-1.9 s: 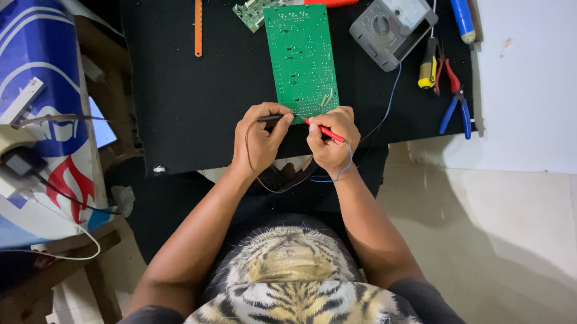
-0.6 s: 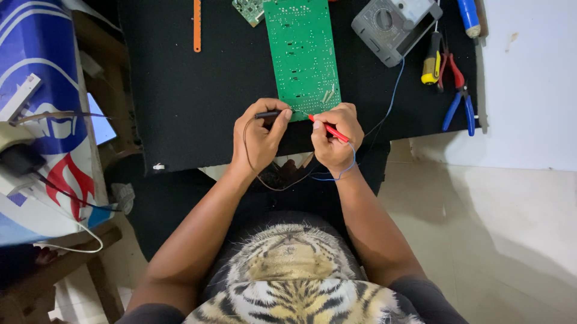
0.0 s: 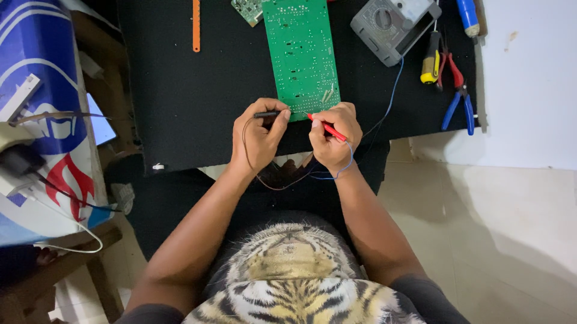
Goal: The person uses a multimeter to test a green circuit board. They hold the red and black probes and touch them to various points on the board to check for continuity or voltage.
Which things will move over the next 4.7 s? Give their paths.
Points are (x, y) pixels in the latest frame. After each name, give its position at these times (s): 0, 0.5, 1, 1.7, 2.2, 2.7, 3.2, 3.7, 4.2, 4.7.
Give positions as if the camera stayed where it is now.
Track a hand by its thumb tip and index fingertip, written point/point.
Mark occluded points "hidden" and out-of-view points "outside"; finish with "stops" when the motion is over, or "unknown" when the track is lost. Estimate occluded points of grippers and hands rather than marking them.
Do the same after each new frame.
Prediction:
red multimeter probe: (329, 129) (329, 129) (339, 122) (334, 124) (330, 124) (328, 124) stops
right hand: (317, 116)/(316, 118) (318, 118)/(316, 120) (329, 112)/(327, 112) (322, 114)/(322, 114) (315, 114)/(317, 114) (315, 112)/(316, 112) (313, 111)/(314, 109) stops

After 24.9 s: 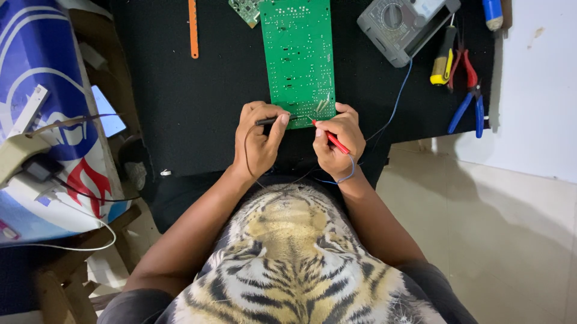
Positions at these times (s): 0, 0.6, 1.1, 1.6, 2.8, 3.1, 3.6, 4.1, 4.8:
left hand: (283, 117)/(286, 115) (283, 116)/(286, 113) (284, 116)/(285, 113) (289, 117)/(289, 112) (292, 121)/(295, 114) (292, 120)/(294, 115) (294, 121)/(296, 114) (297, 122)/(298, 116) (291, 120)/(294, 116)

